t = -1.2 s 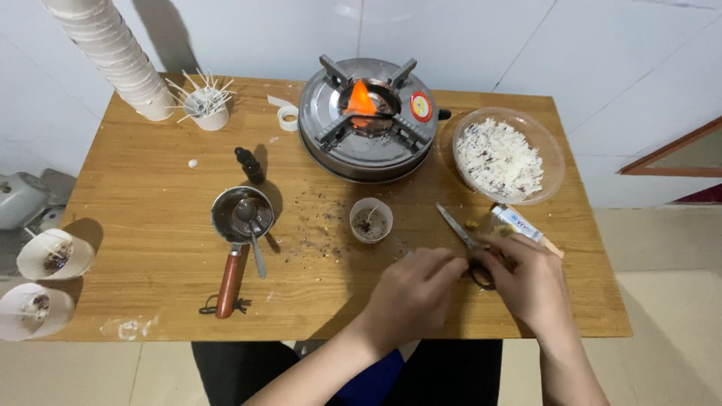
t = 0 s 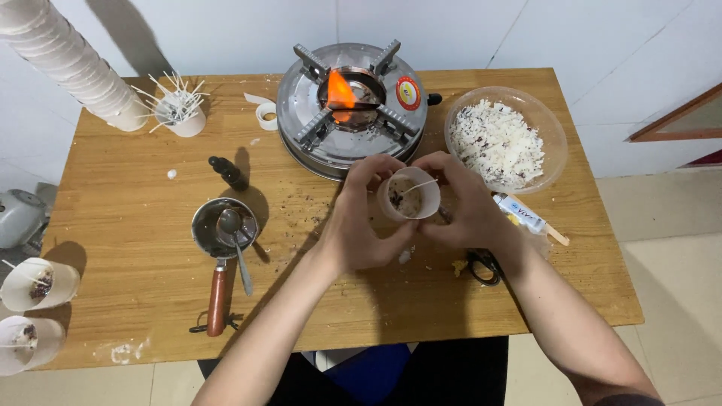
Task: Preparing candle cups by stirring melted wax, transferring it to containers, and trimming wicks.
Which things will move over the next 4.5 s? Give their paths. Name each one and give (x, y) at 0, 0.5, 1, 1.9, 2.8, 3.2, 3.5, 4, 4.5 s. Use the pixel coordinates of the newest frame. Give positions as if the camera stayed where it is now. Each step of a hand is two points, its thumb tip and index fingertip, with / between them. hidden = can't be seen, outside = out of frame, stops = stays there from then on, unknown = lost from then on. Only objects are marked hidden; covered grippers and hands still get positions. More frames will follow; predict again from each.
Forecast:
left hand: (417, 223)/(400, 158) (414, 226)/(390, 166) (402, 222)/(379, 175) (402, 215)/(374, 174) (399, 216)/(367, 173) (401, 218)/(363, 175) (406, 220)/(365, 173) (414, 223)/(364, 172) (415, 223)/(364, 171)

